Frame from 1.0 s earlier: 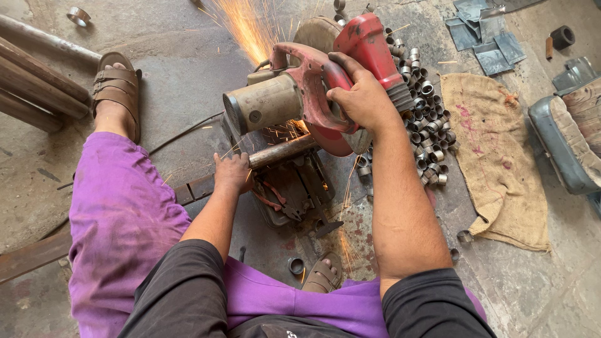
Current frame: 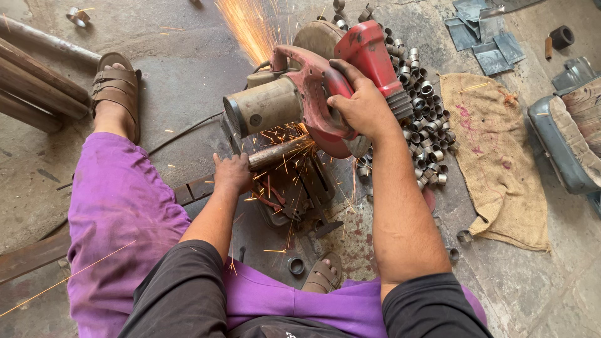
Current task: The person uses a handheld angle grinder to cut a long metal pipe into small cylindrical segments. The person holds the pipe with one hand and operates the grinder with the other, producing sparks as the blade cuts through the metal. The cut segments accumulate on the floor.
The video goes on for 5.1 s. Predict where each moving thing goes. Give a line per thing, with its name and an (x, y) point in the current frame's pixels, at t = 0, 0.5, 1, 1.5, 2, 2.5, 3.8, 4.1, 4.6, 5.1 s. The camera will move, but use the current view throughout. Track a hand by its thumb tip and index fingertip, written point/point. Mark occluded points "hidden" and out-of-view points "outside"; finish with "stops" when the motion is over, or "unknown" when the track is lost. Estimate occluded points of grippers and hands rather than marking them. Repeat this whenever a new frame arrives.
red chop saw: (308, 97) (309, 100) (310, 104) (310, 106) (310, 108) (311, 111) (313, 114) (313, 114) (316, 115) (310, 73)
right hand: (331, 102)/(333, 62) (332, 109)/(334, 68) (334, 116)/(336, 77) (335, 121)/(337, 82) (334, 127)/(337, 90) (334, 133)/(338, 97) (336, 143)/(341, 108) (337, 144)/(342, 109) (339, 145)/(342, 109) (330, 62)/(329, 19)

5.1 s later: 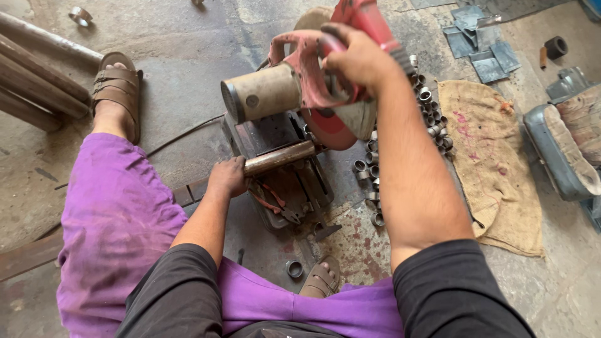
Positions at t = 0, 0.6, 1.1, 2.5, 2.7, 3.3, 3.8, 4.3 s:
red chop saw: (308, 81) (302, 75) (298, 76) (300, 81) (300, 84) (292, 85) (292, 87) (294, 89)
left hand: (249, 178)/(241, 165) (251, 174)/(246, 160) (256, 175)/(248, 156) (254, 174)/(249, 157) (252, 175)/(248, 157) (237, 165)/(239, 150) stops
right hand: (328, 70)/(327, 28) (322, 58)/(317, 19) (320, 59)/(315, 22) (320, 74)/(315, 30) (318, 76)/(313, 33) (308, 78)/(304, 39) (311, 85)/(307, 46) (311, 90)/(310, 48)

